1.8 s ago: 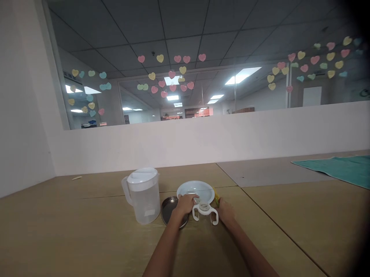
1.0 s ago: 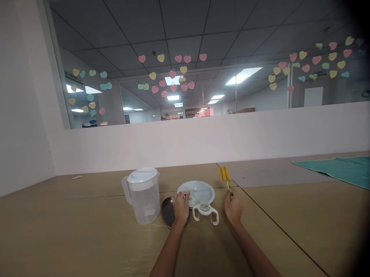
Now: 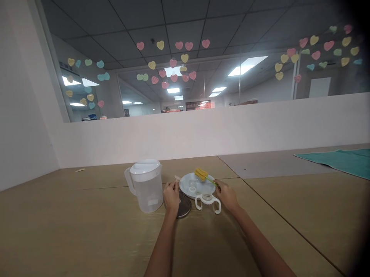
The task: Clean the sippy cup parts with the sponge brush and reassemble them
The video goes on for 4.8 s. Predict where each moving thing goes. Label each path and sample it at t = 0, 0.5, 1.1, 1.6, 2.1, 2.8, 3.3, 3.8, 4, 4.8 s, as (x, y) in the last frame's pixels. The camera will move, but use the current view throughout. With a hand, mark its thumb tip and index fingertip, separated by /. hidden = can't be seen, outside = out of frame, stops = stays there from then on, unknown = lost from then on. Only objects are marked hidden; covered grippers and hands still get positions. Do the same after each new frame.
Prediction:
yellow sponge brush with green handle: (207, 178) (208, 180) (209, 185) (206, 185) (204, 183) (205, 176) (206, 178) (210, 174) (207, 176) (211, 171)
clear spout with weighted straw: (177, 179) (174, 193) (168, 194) stops
clear dome cap: (193, 182) (193, 182) hidden hidden (189, 177) (175, 182) (176, 191) (176, 191) stops
left hand: (176, 181)/(177, 181) (174, 194)/(173, 194) (190, 184)/(189, 178) (194, 185)/(196, 179) (192, 178)/(194, 172) (179, 181)/(173, 176) (176, 195)/(176, 186) (176, 196)/(179, 193) (175, 193)/(179, 188) (194, 187)/(195, 187)
right hand: (218, 187)/(213, 180) (221, 187)/(215, 183) (220, 188)/(216, 187) (217, 187)/(213, 188) (217, 184)/(212, 184) (221, 185)/(216, 181) (211, 186)/(215, 184) (212, 187)/(215, 184) (212, 187)/(216, 185) (221, 177)/(219, 183)

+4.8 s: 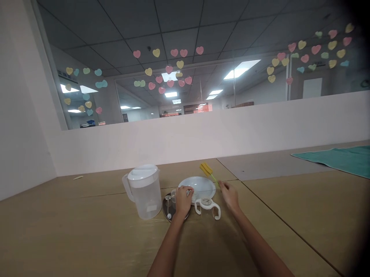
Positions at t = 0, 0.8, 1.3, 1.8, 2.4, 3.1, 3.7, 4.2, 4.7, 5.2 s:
yellow sponge brush with green handle: (210, 174) (202, 182) (199, 183) (200, 182) (204, 177) (203, 188) (207, 190) (201, 194) (200, 192) (200, 185)
left hand: (193, 191)/(194, 191) (184, 186)/(184, 185) unknown
right hand: (220, 181)/(218, 186) (210, 186)/(211, 188) (209, 186)/(210, 190) (208, 187)/(209, 191) (212, 183)/(212, 189) (218, 190)/(215, 190) (222, 192)/(220, 194) (218, 195)/(211, 194) (219, 193)/(212, 191) (220, 189)/(214, 187)

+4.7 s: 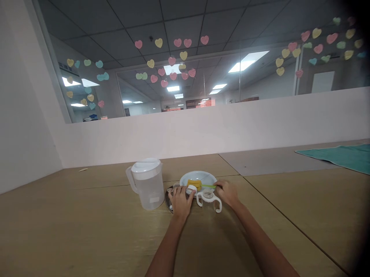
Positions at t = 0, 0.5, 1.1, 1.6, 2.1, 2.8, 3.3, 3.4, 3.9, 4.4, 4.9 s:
yellow sponge brush with green handle: (201, 185) (201, 179) (207, 179) (200, 178) (202, 180) (208, 173) (210, 171) (209, 172) (211, 169) stops
white screw collar ring: (191, 189) (187, 188) (186, 187) (186, 184) (184, 186) (182, 196) (184, 202) stops
left hand: (193, 191)/(189, 187) (191, 189)/(186, 183) (188, 189)/(183, 183) (188, 188)/(183, 181) (188, 188)/(182, 181) (183, 198)/(181, 193) (183, 188)/(185, 186) (187, 183)/(190, 183) (193, 176)/(194, 177) (201, 179)/(204, 180) (219, 211)/(210, 194)
right hand: (219, 187)/(213, 185) (221, 183)/(215, 181) (223, 185)/(217, 182) (218, 183)/(213, 181) (220, 183)/(215, 182) (227, 181)/(222, 180) (228, 181)/(222, 179) (228, 181)/(222, 179) stops

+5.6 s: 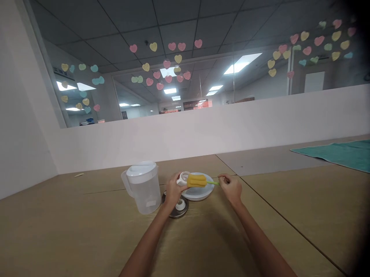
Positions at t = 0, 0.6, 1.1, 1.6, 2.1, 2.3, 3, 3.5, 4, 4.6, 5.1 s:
yellow sponge brush with green handle: (204, 182) (202, 182) (217, 178) (214, 197) (206, 206) stops
clear sippy cup with white handles: (182, 182) (188, 182) (187, 181) (202, 204) stops
clear spout with weighted straw: (167, 195) (167, 195) (167, 195) (167, 195) (167, 194) (168, 196) (168, 194) (178, 180) (182, 186) (185, 187) (182, 190)
thin wire straw brush: (194, 188) (194, 188) (194, 188) (194, 188) (194, 188) (194, 188) (193, 182) (188, 178) (180, 173) (180, 181) hidden
left hand: (190, 182)/(185, 173) (194, 187)/(196, 176) (193, 180)/(186, 172) (210, 206)/(201, 194) (171, 194)/(172, 195) (172, 201)/(173, 202) (170, 200)/(171, 199) (179, 185)/(179, 182) (187, 187)/(189, 184) (189, 190)/(191, 191) (187, 188)/(189, 190)
right hand: (221, 177)/(219, 178) (219, 178)/(217, 175) (225, 185)/(227, 185) (215, 200)/(218, 203) (215, 190)/(218, 194) (209, 182)/(211, 177) (205, 181)/(204, 179) (192, 171)/(193, 178) (191, 153)/(197, 170) (177, 173)/(179, 176) (175, 179)/(179, 183)

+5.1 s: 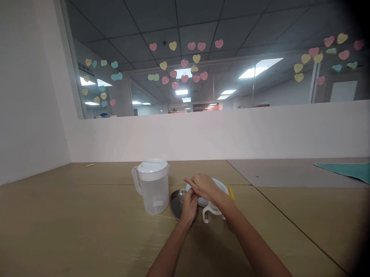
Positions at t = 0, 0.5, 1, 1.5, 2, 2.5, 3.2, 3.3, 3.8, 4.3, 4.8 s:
clear spout with weighted straw: (195, 193) (196, 191) (197, 189) (200, 188) (201, 187) (199, 190) (199, 184) (202, 179) (209, 196) (208, 174) (202, 182)
white screw collar ring: (192, 209) (192, 209) (192, 209) (192, 209) (192, 209) (192, 209) (192, 209) (192, 209) (192, 209) (191, 211) (184, 200)
thin wire straw brush: hidden hidden hidden hidden (200, 182) (216, 182) hidden hidden hidden (205, 195) (205, 195)
left hand: (199, 191)/(201, 193) (199, 190)/(202, 191) (199, 189)/(202, 192) (200, 189)/(205, 192) (200, 189)/(204, 191) (200, 192)/(203, 191) (199, 192)/(201, 189) (196, 193)/(197, 187) (191, 203)/(191, 200) (189, 205)/(189, 204) (185, 198)/(186, 198)
right hand: (188, 180)/(191, 185) (193, 182)/(187, 177) (196, 178)/(188, 172) (190, 170)/(197, 182) (192, 167)/(206, 185) (219, 168)/(220, 177) (201, 187)/(197, 187) (205, 183)/(201, 183) (213, 197)/(209, 199) (212, 175)/(210, 174) (209, 184)/(203, 180)

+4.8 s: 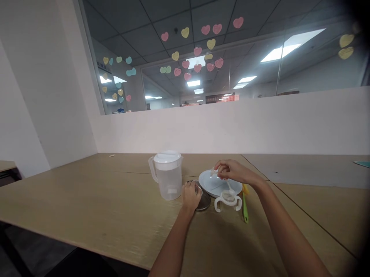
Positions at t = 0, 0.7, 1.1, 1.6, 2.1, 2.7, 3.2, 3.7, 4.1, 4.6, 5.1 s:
clear spout with weighted straw: (214, 172) (223, 181) (209, 182) (216, 178) (234, 172) (226, 186) (227, 186) stops
white screw collar ring: (197, 189) (199, 180) (208, 181) (216, 178) (234, 178) (227, 191) stops
left hand: (197, 187)/(198, 188) (197, 181)/(198, 179) (205, 181)/(206, 180) (213, 178)/(213, 179) (223, 194)/(214, 174) (229, 206)/(219, 184) (230, 206)/(221, 186) (230, 206)/(219, 185) (229, 206)/(221, 190) (230, 206)/(219, 186) (230, 204)/(220, 186)
right hand: (221, 175)/(215, 171) (226, 191)/(221, 183) (210, 190)/(206, 183) (217, 182)/(212, 179) (226, 181)/(226, 175) (223, 190)/(222, 186) (232, 191)/(224, 188) (233, 191)/(228, 181) (229, 194)/(228, 183) (233, 189)/(227, 182) (235, 189)/(232, 183)

